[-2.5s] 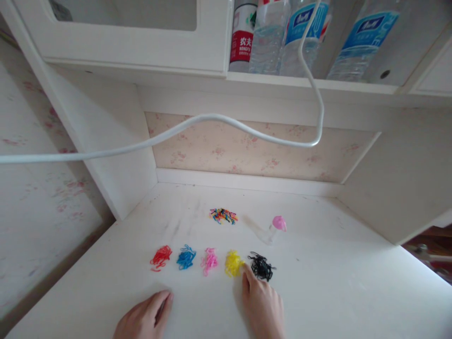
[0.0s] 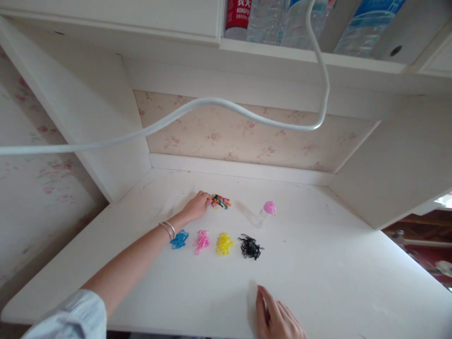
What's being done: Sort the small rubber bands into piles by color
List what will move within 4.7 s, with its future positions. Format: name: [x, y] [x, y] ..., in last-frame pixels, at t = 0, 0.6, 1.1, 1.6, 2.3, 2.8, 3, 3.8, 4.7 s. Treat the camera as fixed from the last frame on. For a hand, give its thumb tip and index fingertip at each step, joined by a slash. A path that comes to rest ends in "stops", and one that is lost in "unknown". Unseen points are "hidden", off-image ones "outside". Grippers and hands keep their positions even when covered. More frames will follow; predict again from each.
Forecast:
blue rubber band: [210, 198] [184, 229] hidden hidden hidden hidden hidden hidden hidden
pink rubber band: hidden hidden hidden hidden hidden [228, 205] [225, 206] [189, 231] hidden
left hand: [211, 200]/[211, 202] [185, 229]/[183, 222] [164, 253]/[166, 250] [160, 267]/[162, 265] [165, 264]/[168, 267] [165, 264]/[168, 270] [165, 264]/[168, 270] [164, 266]/[168, 272] [171, 270]/[173, 273]

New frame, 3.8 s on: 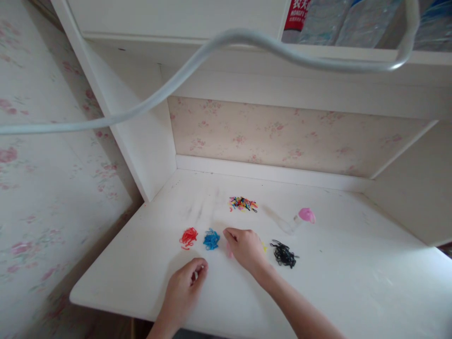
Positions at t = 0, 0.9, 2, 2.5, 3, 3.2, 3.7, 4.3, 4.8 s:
red rubber band: hidden [235, 209] [227, 202] [190, 233] hidden hidden hidden hidden hidden
black rubber band: hidden hidden hidden hidden hidden hidden [255, 210] [256, 209] [267, 224]
left hand: [207, 267]/[208, 272] [212, 271]/[213, 273] [225, 201]/[223, 204] [188, 232]/[188, 235] [181, 247]/[182, 243] [184, 255]/[183, 254] [184, 261]/[182, 267] stops
right hand: [228, 231]/[228, 242] [282, 300]/[275, 292] [286, 300]/[279, 295] [283, 300]/[278, 295] [281, 299]/[276, 293] [281, 299]/[276, 293] [280, 290]/[275, 289] [255, 214]/[259, 211] [273, 225]/[270, 226]

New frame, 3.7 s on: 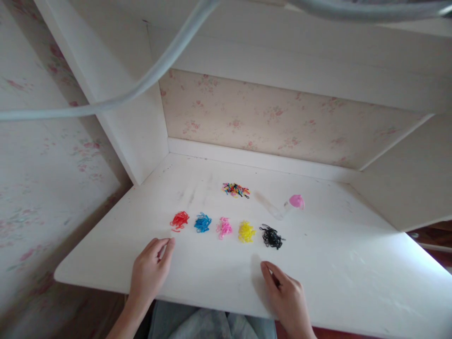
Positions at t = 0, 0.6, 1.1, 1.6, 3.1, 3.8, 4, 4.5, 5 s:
black rubber band: [247, 196] [249, 195] [258, 209] [283, 234] hidden hidden hidden hidden hidden
black rubber band: hidden hidden hidden hidden [242, 191] [276, 231] hidden hidden hidden
left hand: [173, 243]/[172, 248] [172, 242]/[172, 246] [174, 243]/[173, 246] [177, 244]/[174, 246] [243, 194]/[242, 196] [276, 230]/[272, 236] [262, 216]/[260, 221] [198, 246]/[186, 262] [194, 241]/[183, 256]
right hand: [266, 268]/[261, 267] [247, 199]/[252, 198] [264, 210]/[261, 212] [287, 234]/[281, 235] [300, 247]/[293, 246] [300, 248]/[293, 246] [300, 248]/[293, 246] [298, 248]/[293, 247] [242, 200]/[244, 196]

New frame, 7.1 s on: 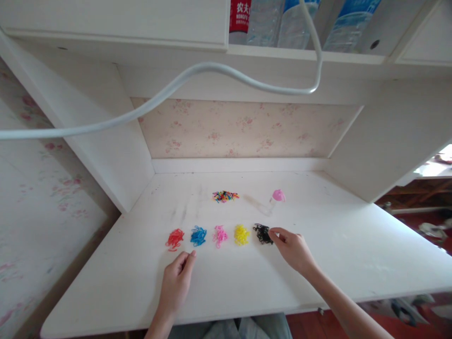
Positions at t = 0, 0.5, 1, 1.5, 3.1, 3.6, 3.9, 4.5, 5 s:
black rubber band: hidden hidden hidden hidden hidden [235, 199] [237, 198] [264, 221] hidden
left hand: [196, 255]/[185, 273] [215, 256]/[207, 271] [214, 200]/[214, 199] [214, 200]/[215, 204] [183, 266]/[185, 268] unknown
right hand: [272, 232]/[269, 236] [298, 234]/[305, 252] [295, 233]/[303, 249] [295, 232]/[304, 248] [262, 225]/[266, 234] [234, 201]/[237, 201] [236, 199]/[238, 202] [266, 219]/[264, 224] [308, 238]/[313, 255]

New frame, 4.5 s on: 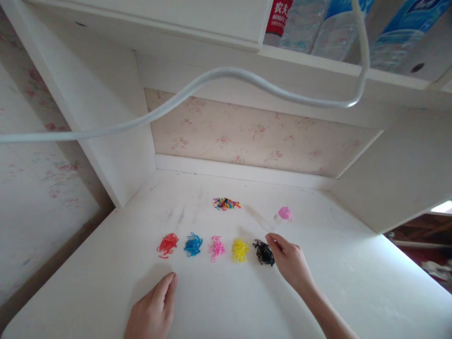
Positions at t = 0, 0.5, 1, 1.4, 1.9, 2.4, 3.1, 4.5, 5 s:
yellow rubber band: hidden hidden hidden hidden [229, 204] [231, 204] [244, 243] hidden hidden
left hand: [175, 286]/[174, 278] [183, 286]/[181, 280] [227, 233]/[224, 242] [234, 208]/[231, 207] [232, 204]/[230, 206] [233, 204]/[231, 207] [243, 238]/[240, 247] [183, 272]/[168, 293] [183, 273]/[169, 294]
right hand: [270, 238]/[266, 242] [313, 267]/[318, 287] [304, 266]/[310, 285] [304, 261]/[311, 283] [302, 260]/[309, 281] [301, 259]/[306, 281] [300, 259]/[303, 280] [294, 267]/[297, 287] [293, 267]/[297, 287]

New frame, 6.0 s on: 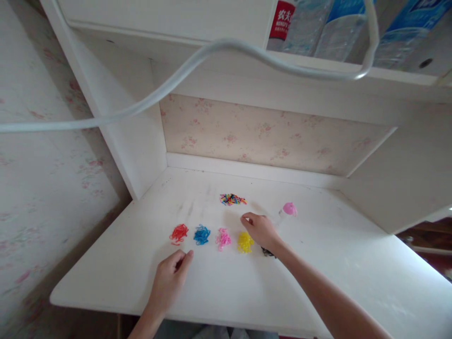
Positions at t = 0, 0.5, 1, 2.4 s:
right hand: [245, 218]/[243, 221] [230, 206]/[233, 204] [235, 207]/[237, 204] [243, 205]/[241, 208]

